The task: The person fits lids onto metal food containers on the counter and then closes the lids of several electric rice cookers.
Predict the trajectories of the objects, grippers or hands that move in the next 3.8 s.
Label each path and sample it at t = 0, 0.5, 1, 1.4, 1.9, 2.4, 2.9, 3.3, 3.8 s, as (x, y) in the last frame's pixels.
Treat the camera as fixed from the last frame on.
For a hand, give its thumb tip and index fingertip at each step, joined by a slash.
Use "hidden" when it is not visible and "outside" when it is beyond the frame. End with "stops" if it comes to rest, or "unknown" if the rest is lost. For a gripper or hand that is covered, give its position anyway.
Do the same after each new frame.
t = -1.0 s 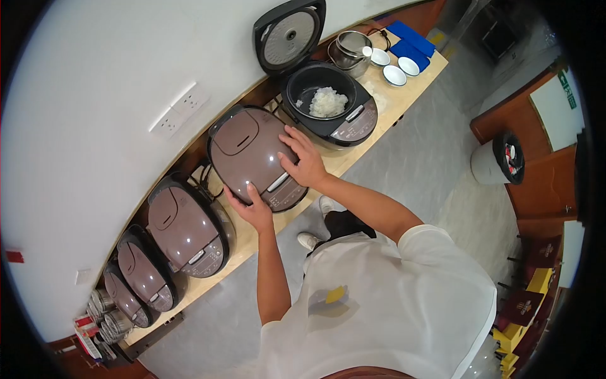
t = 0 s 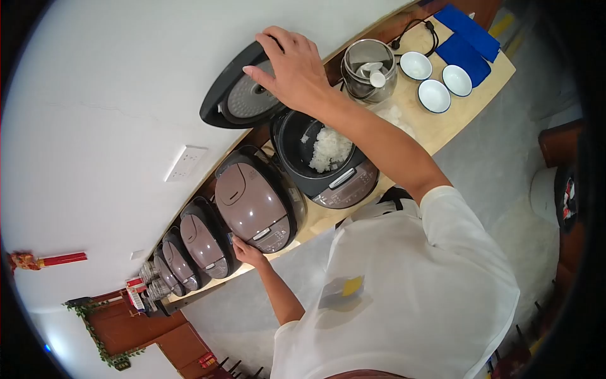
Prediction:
brown rice cooker lid: (248, 87) (304, 137) (313, 139) stops
left hand: (232, 238)/(240, 234) (285, 195)/(262, 184) (322, 179)/(295, 168) stops
right hand: (250, 71)/(260, 38) (335, 126)/(335, 107) (348, 146)/(351, 116) stops

